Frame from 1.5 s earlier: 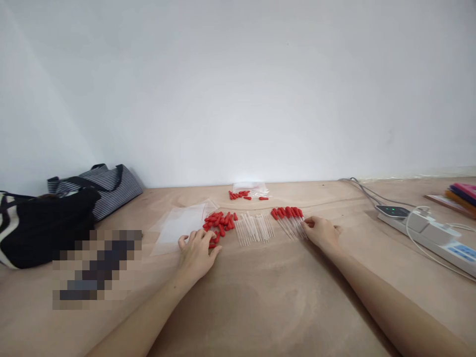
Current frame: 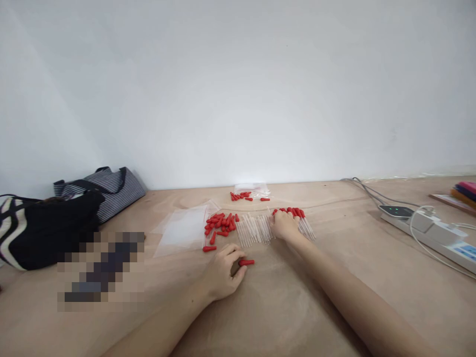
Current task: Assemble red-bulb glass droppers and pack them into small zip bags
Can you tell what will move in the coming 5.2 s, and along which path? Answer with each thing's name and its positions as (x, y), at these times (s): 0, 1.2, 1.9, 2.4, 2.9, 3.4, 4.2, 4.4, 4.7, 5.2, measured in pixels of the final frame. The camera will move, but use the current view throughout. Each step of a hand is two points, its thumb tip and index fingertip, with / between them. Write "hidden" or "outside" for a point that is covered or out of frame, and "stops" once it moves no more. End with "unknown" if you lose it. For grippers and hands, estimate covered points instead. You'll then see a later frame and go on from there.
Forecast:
red rubber bulb: (246, 263) (248, 255) (242, 262) (244, 258) (239, 264) (244, 261) (244, 265) (245, 265) (247, 261) (255, 243)
clear glass dropper tube: hidden (259, 256) (258, 260) (259, 258) (258, 262) (259, 261) (259, 264) (259, 263) (260, 260) (268, 247)
left hand: (243, 265)/(249, 261) (246, 255)/(254, 255) (250, 261)/(251, 266) (252, 260)/(253, 259) (251, 262)/(257, 266) (251, 266)/(252, 254) (254, 267)/(253, 270) (255, 267)/(253, 268) (254, 267)/(255, 261) (248, 263)/(245, 239)
right hand: (273, 217)/(275, 221) (272, 261)/(262, 259) (276, 262)/(264, 263) (268, 259)/(261, 267) (270, 262)/(262, 264) (267, 262)/(260, 266) (266, 263)/(261, 270) (265, 262)/(261, 269) (267, 259)/(263, 264) (275, 246)/(271, 249)

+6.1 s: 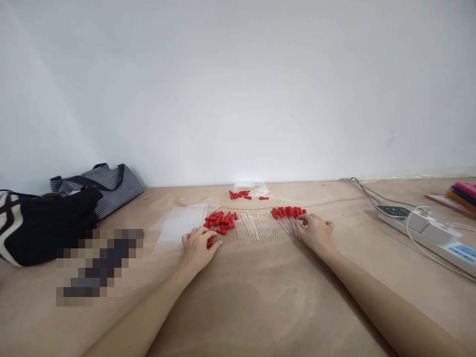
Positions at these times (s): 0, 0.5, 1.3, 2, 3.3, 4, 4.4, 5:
red rubber bulb: hidden hidden hidden (238, 254) (241, 253) (244, 260) (241, 257) (272, 215)
clear glass dropper tube: hidden hidden (260, 256) (257, 259) (252, 253) (254, 260) (254, 256) (278, 225)
red rubber bulb: hidden hidden (232, 235) (240, 247) stops
left hand: (219, 241)/(218, 238) (221, 240)/(221, 236) (227, 239)/(228, 239) (237, 253)/(242, 256) (243, 253)/(248, 256) (249, 261)/(249, 266) (250, 260)/(247, 262) (240, 256)/(241, 247)
right hand: (297, 221)/(298, 222) (273, 222)/(278, 229) (268, 258)/(273, 263) (265, 257)/(265, 261) (264, 256)/(251, 251) (260, 257)/(258, 267) (260, 257)/(254, 258) (279, 225)/(279, 225)

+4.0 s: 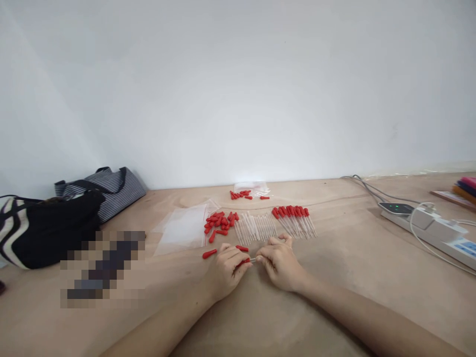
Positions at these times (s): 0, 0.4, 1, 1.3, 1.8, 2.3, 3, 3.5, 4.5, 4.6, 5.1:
red rubber bulb: (244, 261) (240, 258) (272, 215) stops
clear glass dropper tube: (254, 260) (255, 256) (279, 224) stops
red rubber bulb: (242, 249) (242, 249) (242, 249) (240, 252) (237, 250) (237, 251) (237, 249) (239, 249) (243, 261) stops
clear glass dropper tube: hidden hidden hidden hidden hidden (261, 240) (259, 253) (253, 250) (255, 260) stops
left hand: (250, 262)/(250, 266) (251, 260)/(248, 262) (241, 256)/(242, 247) (241, 253)/(245, 251) (240, 252)/(242, 253) (239, 251)/(242, 253) (240, 250)/(243, 251) (243, 251)/(243, 252) (248, 260)/(248, 265) (250, 262)/(250, 267) (251, 263)/(250, 268)
right hand: (261, 257)/(259, 267) (261, 257)/(255, 258) (280, 225)/(280, 224) (279, 223)/(279, 227) (274, 222)/(277, 226) (270, 241)/(274, 247) (266, 251)/(265, 254) (264, 253)/(261, 256) (263, 259)/(262, 264) (262, 259)/(262, 267) (259, 259)/(262, 272)

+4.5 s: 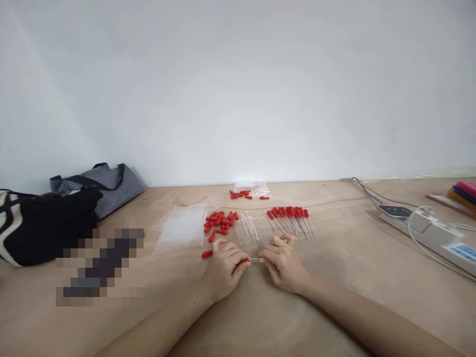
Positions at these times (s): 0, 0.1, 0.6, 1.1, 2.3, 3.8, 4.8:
red rubber bulb: (244, 261) (244, 263) (244, 265) (240, 260) (269, 214) stops
clear glass dropper tube: (255, 260) (256, 261) (254, 263) (254, 259) (276, 225) stops
red rubber bulb: (207, 254) (207, 254) (207, 254) (207, 254) (215, 248) (231, 250) (240, 253)
left hand: (248, 260)/(248, 265) (250, 262)/(249, 267) (251, 263)/(250, 268) (246, 261)/(245, 266) (215, 249)/(216, 252) (234, 252)/(237, 251) (244, 254)/(248, 256)
right hand: (263, 259)/(262, 264) (262, 259)/(262, 267) (259, 259)/(262, 272) (264, 260)/(263, 264) (282, 222)/(284, 232) (274, 253)/(276, 255) (263, 252)/(260, 258)

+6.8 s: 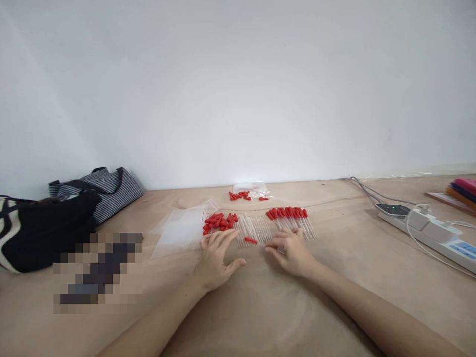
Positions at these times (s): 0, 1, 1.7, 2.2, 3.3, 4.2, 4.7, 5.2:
red rubber bulb: (251, 240) (265, 214) (265, 214) (265, 214) (265, 214) (265, 214) (265, 214) hidden
clear glass dropper tube: (264, 246) hidden (273, 228) (273, 228) (273, 228) (273, 228) (273, 228) hidden
red rubber bulb: hidden (220, 236) (242, 253) (240, 258) (242, 256) (246, 270) (244, 254) (268, 214)
clear glass dropper tube: hidden hidden (261, 248) (262, 257) (253, 258) (256, 268) (259, 257) (273, 224)
left hand: (243, 259)/(240, 235) (219, 236)/(222, 238) (241, 256)/(249, 249) (239, 263)/(233, 264) (245, 258)/(249, 260) (251, 270)/(251, 275) (246, 260)/(247, 245) (221, 243)/(219, 241)
right hand: (268, 247)/(267, 252) (270, 224)/(272, 228) (275, 250)/(267, 251) (273, 260)/(269, 261) (263, 262)/(256, 264) (262, 266)/(264, 278) (268, 258)/(266, 264) (275, 222)/(276, 224)

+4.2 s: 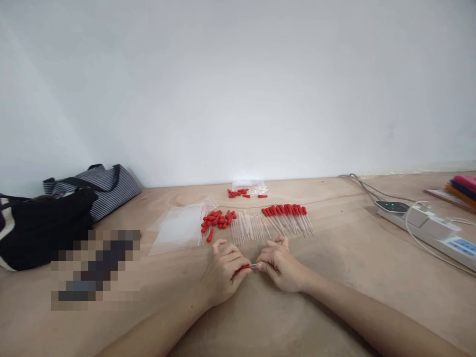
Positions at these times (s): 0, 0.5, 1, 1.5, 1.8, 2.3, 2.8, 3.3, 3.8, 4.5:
red rubber bulb: (244, 268) (242, 252) (267, 211) stops
clear glass dropper tube: (254, 266) (257, 255) (272, 221) hidden hidden hidden hidden hidden hidden hidden
red rubber bulb: (210, 235) (210, 235) (211, 236) (212, 236) (222, 246) (236, 258) (237, 253) (239, 253) (238, 257) (240, 261)
clear glass dropper tube: hidden hidden hidden hidden hidden (261, 250) (257, 254) (252, 253) (251, 257) (252, 260)
left hand: (249, 267)/(249, 272) (244, 257)/(245, 243) (219, 240)/(217, 239) (214, 239)/(216, 239) (224, 249)/(226, 243) (235, 261)/(244, 255) (239, 254)/(243, 255) (241, 253)/(243, 256) (242, 258)/(243, 262) (247, 261)/(245, 267)
right hand: (260, 263)/(262, 276) (266, 255)/(264, 261) (274, 219)/(275, 221) (267, 223)/(270, 226) (268, 223)/(269, 225) (272, 249)/(272, 251) (265, 251)/(266, 254) (261, 253)/(259, 259) (263, 257)/(257, 262) (258, 257)/(256, 267)

